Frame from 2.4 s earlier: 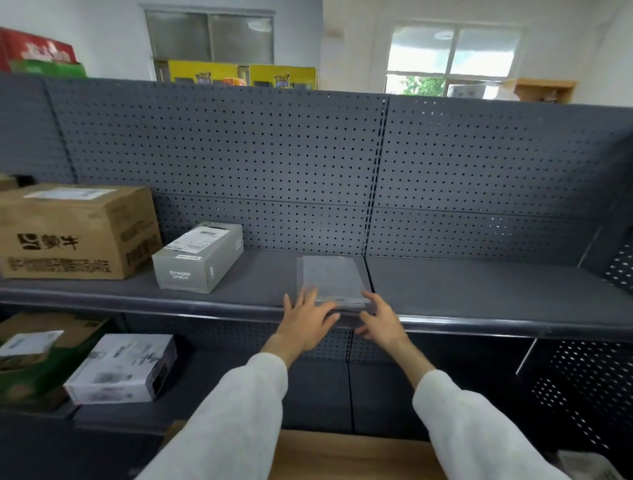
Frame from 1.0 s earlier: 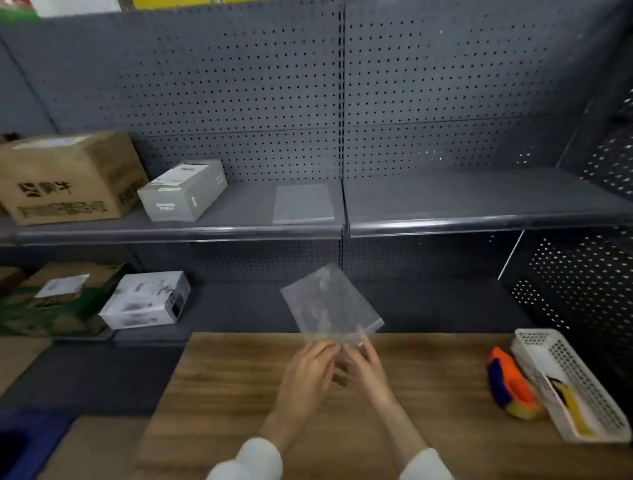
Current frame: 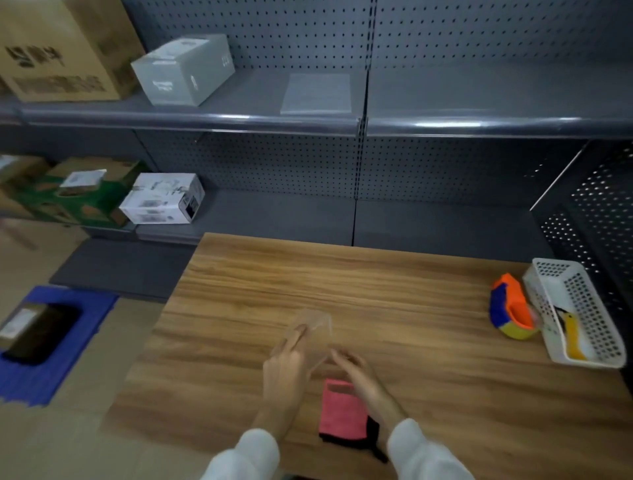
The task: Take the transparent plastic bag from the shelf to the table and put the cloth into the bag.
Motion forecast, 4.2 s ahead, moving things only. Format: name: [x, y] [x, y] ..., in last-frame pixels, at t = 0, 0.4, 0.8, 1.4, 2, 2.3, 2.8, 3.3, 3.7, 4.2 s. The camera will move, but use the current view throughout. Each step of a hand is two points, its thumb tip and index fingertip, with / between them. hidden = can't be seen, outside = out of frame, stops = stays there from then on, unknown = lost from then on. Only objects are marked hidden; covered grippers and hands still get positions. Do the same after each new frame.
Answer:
pink cloth with black trim: [347, 413] [347, 413] [352, 406] [358, 408] [363, 411] [363, 412] [358, 409] [348, 380] [333, 384] [334, 372]
left hand: [317, 379]/[311, 341] [313, 367]/[318, 343] [308, 361]/[314, 337] [314, 372]/[320, 348] [313, 378]/[321, 351] [312, 375]/[321, 350] [312, 377]/[321, 344] [317, 379]/[330, 336] [325, 382]/[328, 337] [317, 386]/[328, 341]
right hand: [331, 356]/[327, 352] [381, 391]/[384, 395] [318, 407]/[327, 390] [366, 420]/[355, 407] [360, 420]/[363, 407] [366, 421]/[381, 412] [363, 416]/[366, 406] [355, 391]/[356, 371] [334, 377]/[330, 380] [337, 374]/[357, 365]

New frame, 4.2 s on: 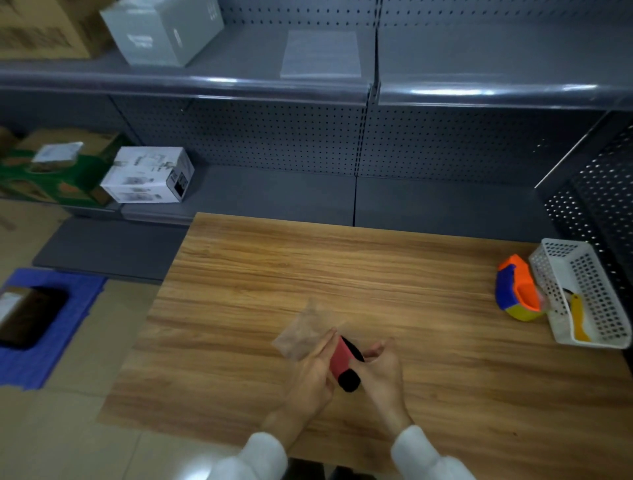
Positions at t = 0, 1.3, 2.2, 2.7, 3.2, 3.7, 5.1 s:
transparent plastic bag: [311, 335] [349, 350] [361, 334] [368, 335] [375, 338] [383, 347] [386, 359]
pink cloth with black trim: [345, 362] [350, 349] [367, 337] [371, 339] [379, 343] [387, 353] [395, 368]
left hand: [325, 375]/[336, 329] [330, 363]/[330, 362] [334, 332]/[341, 308] [356, 324]/[357, 317] [365, 328]/[363, 320] [369, 333]/[363, 333] [349, 347]/[347, 343]
right hand: [346, 362]/[367, 353] [374, 344]/[370, 338] [393, 314]/[387, 316] [398, 313]/[392, 315] [397, 319]/[398, 316] [402, 328]/[403, 325] [408, 342]/[412, 340]

